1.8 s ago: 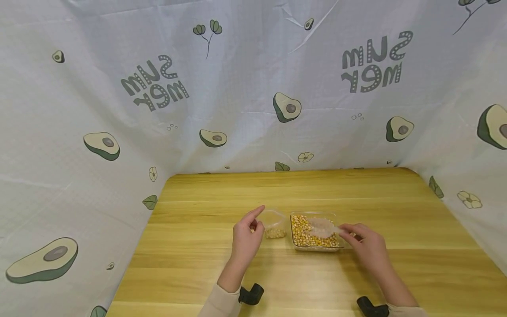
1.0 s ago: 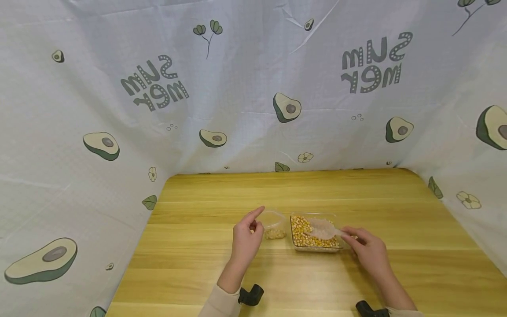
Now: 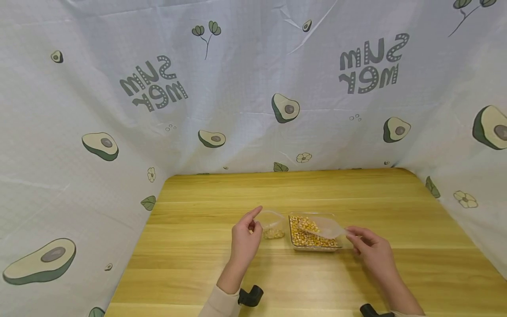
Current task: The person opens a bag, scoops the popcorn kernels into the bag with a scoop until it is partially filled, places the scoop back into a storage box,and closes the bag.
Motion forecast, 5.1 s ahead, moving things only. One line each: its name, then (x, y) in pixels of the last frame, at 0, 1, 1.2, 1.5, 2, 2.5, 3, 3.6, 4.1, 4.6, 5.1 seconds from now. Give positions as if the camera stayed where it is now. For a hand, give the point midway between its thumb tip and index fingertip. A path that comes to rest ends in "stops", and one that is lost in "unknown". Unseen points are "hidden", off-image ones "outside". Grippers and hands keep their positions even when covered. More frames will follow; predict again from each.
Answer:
translucent plastic scoop: (325, 227) (316, 220) (313, 218) (307, 217) (299, 216) (293, 217) (288, 217) (289, 218) (287, 218) (291, 220) (299, 223)
right hand: (357, 233) (349, 224) (346, 222) (340, 220) (332, 217) (325, 217) (318, 218) (319, 217) (316, 216) (322, 222) (333, 226)

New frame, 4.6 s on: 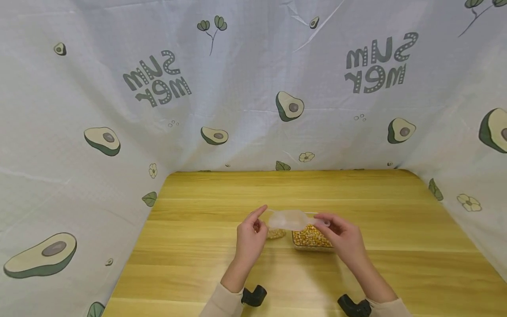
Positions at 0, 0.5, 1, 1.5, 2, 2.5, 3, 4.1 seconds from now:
translucent plastic scoop: (294, 220) (302, 222) (327, 223) (332, 229) (335, 232) (342, 234) (334, 234) (321, 230)
small clear zip bag: (274, 229) (274, 227) (275, 224) (281, 221) (276, 223) stops
right hand: (325, 223) (336, 226) (361, 231) (367, 235) (370, 235) (378, 235) (365, 236) (348, 237)

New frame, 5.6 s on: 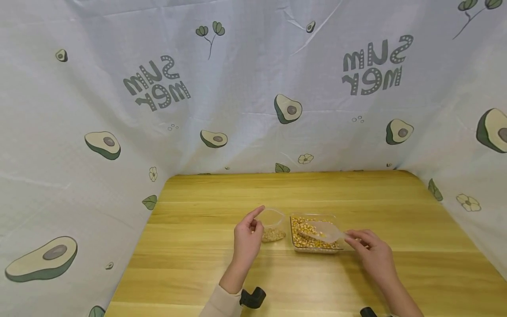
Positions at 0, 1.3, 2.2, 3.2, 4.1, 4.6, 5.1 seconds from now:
translucent plastic scoop: (324, 232) (304, 214) (293, 214) (294, 214) (321, 215) (330, 224) (336, 229)
right hand: (356, 237) (336, 217) (322, 215) (323, 215) (356, 219) (365, 228) (369, 233)

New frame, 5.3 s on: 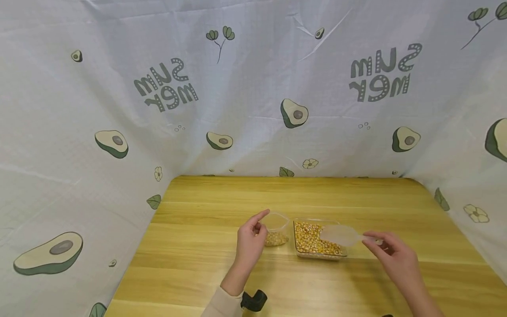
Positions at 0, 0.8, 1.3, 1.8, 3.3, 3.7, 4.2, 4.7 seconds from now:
translucent plastic scoop: (343, 235) (336, 244) (329, 243) (324, 243) (331, 235) (332, 233) (330, 228) (323, 222)
right hand: (376, 239) (365, 244) (354, 248) (351, 248) (364, 242) (367, 240) (365, 233) (355, 227)

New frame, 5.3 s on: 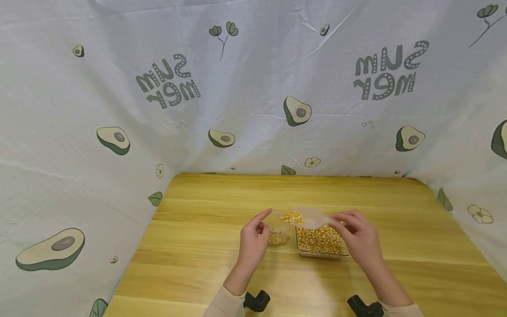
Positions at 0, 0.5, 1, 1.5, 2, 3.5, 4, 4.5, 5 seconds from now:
translucent plastic scoop: (309, 217) (305, 218) (299, 220) (299, 219) (299, 219) (311, 227) (332, 232) (337, 235) (336, 238)
small clear zip bag: (278, 231) (278, 232) (279, 234) (277, 233) (278, 233) (279, 231) (282, 229) (289, 225) (283, 228)
left hand: (280, 219) (280, 219) (281, 219) (280, 219) (280, 219) (282, 218) (284, 215) (291, 213) (283, 216)
right hand: (340, 222) (336, 222) (332, 223) (330, 221) (330, 220) (343, 234) (365, 240) (372, 245) (370, 245)

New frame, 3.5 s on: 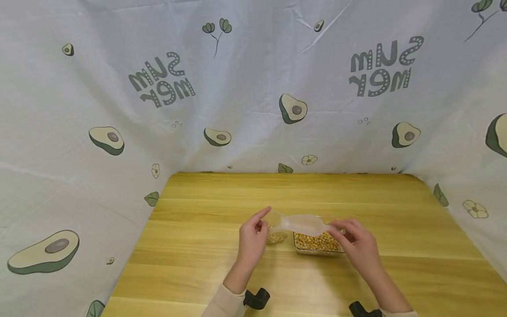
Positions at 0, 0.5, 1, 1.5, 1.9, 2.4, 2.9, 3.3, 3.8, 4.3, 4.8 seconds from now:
translucent plastic scoop: (307, 225) (328, 229) (334, 232) (332, 235) (339, 233) (337, 232) (329, 233) (324, 233) stops
small clear zip bag: (276, 230) (278, 227) (285, 223) (279, 226) stops
right hand: (340, 232) (362, 237) (368, 242) (366, 241) (372, 239) (368, 238) (358, 239) (352, 238) (350, 239) (351, 238) (354, 238)

